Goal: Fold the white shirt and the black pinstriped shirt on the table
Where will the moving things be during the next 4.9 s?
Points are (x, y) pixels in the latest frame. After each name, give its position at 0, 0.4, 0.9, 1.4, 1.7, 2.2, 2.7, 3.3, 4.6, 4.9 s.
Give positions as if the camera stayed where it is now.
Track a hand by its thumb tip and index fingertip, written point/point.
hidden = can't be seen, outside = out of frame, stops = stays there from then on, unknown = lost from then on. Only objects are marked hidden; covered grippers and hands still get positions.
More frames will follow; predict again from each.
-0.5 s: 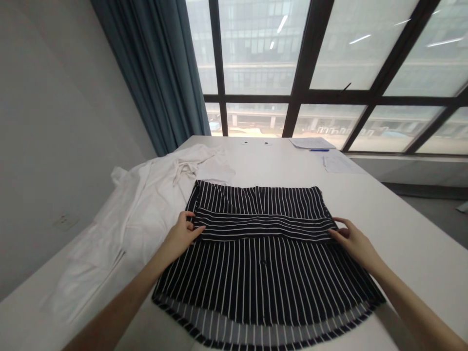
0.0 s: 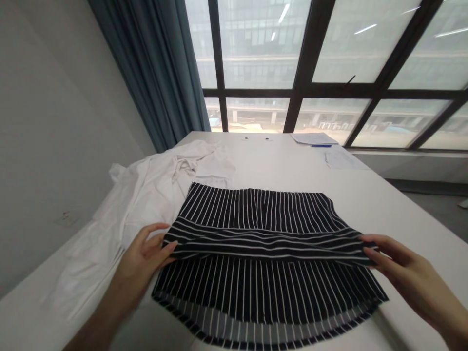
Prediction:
left hand: (180, 242)/(170, 229) (167, 263)/(167, 254) (219, 299)/(231, 296) (195, 321)/(220, 317) (198, 289)/(209, 289) (201, 277)/(215, 261) (234, 263)/(244, 250) (270, 246)/(277, 230) (256, 262)/(261, 235) (228, 240)/(232, 221)
right hand: (363, 249)/(359, 242) (361, 277)/(358, 272) (323, 325)/(293, 292) (373, 289)/(354, 266) (359, 247)/(350, 245) (334, 206)/(333, 207) (302, 225)/(298, 211) (302, 224)/(298, 213) (280, 260)/(273, 233) (296, 272)/(285, 246)

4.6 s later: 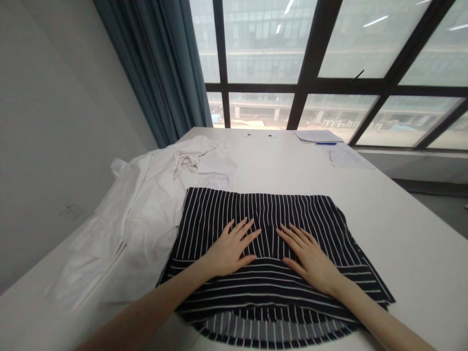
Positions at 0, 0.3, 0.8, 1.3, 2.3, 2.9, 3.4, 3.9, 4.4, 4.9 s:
left hand: (257, 260)/(262, 233) (229, 238)/(233, 218) (243, 211)/(243, 201) (247, 208)/(247, 197) (202, 188)/(203, 185) (194, 188)/(197, 176) (225, 197)/(227, 188) (257, 252)/(257, 225) (236, 292)/(254, 280) (198, 299)/(233, 289)
right hand: (282, 259)/(275, 231) (298, 272)/(287, 245) (282, 211)/(275, 208) (279, 209)/(276, 198) (327, 200)/(327, 197) (332, 210)/(323, 200) (313, 207)/(308, 198) (312, 211)/(318, 201) (297, 286)/(274, 272) (320, 306)/(291, 290)

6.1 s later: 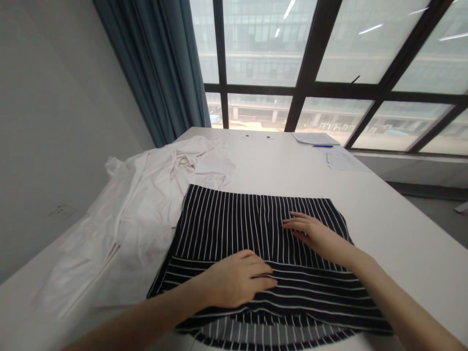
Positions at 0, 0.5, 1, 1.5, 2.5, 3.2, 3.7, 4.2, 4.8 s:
left hand: (261, 289)/(276, 285) (261, 304)/(286, 300) (261, 304)/(285, 296) (261, 302)/(286, 297) (245, 262)/(263, 248) (262, 211)/(266, 203) (256, 210)/(263, 202) (259, 209)/(261, 199) (258, 209)/(260, 198)
right hand: (293, 231)/(281, 227) (259, 218)/(254, 204) (263, 209)/(258, 198) (278, 227)/(270, 217) (275, 237)/(264, 230) (280, 234)/(269, 234) (280, 234)/(270, 234) (278, 234)/(267, 226) (273, 250)/(260, 242)

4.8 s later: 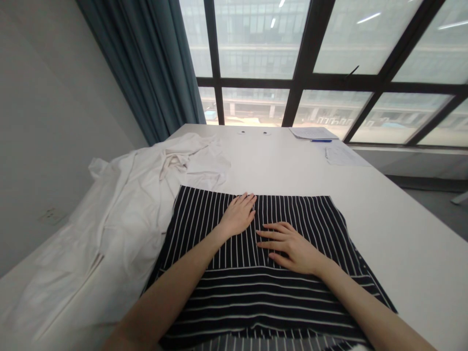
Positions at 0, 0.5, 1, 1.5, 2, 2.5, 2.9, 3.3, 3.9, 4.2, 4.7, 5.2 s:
left hand: (254, 210)/(256, 197) (257, 212)/(260, 200) (258, 211)/(258, 198) (257, 210)/(253, 195) (245, 200)/(241, 189) (259, 212)/(259, 198) (251, 206)/(250, 193) (246, 202)/(241, 191) unknown
right hand: (270, 254)/(256, 246) (280, 231)/(266, 225) (277, 230)/(269, 217) (277, 229)/(270, 216) (277, 229)/(270, 216) (277, 229)/(270, 216) (277, 229)/(270, 217) (277, 229)/(270, 216) (308, 217)/(307, 204) (301, 208)/(302, 197) (277, 209)/(275, 199) (277, 211)/(270, 200)

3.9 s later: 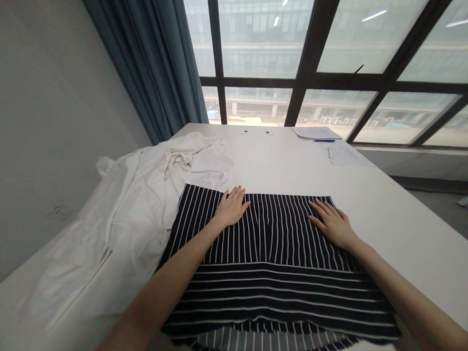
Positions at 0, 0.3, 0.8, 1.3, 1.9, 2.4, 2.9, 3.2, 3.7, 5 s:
black pinstriped shirt: (265, 259) (265, 259) (265, 258) (265, 259) (265, 259) (264, 259) (265, 260) (264, 258) (263, 261) (284, 274)
right hand: (311, 217)/(310, 204) (303, 208)/(305, 196) (280, 208)/(278, 198) (280, 210)/(273, 199) (280, 210)/(273, 200) (279, 210)/(273, 200) (284, 211)/(280, 198) (313, 209)/(312, 198) (348, 222)/(358, 211) (327, 217)/(317, 209)

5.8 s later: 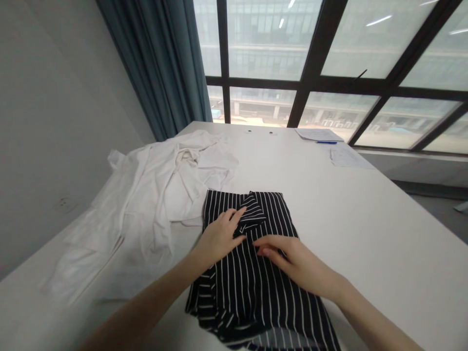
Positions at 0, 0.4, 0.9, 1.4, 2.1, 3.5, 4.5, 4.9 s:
black pinstriped shirt: (252, 263) (249, 257) (245, 259) (281, 254) (291, 251) (297, 256) (295, 258) (293, 257)
left hand: (239, 233)/(244, 208) (211, 215)/(222, 202) (209, 209)/(210, 193) (229, 222)/(229, 202) (223, 208)/(220, 216) (237, 232)/(238, 221) (223, 220)/(229, 211) (264, 258)/(270, 244)
right hand: (264, 252)/(251, 249) (279, 293)/(260, 277) (268, 306)/(249, 284) (320, 274)/(297, 261) (287, 300)/(289, 308) (301, 288)/(285, 267) (288, 322)/(293, 331) (302, 237)/(295, 228)

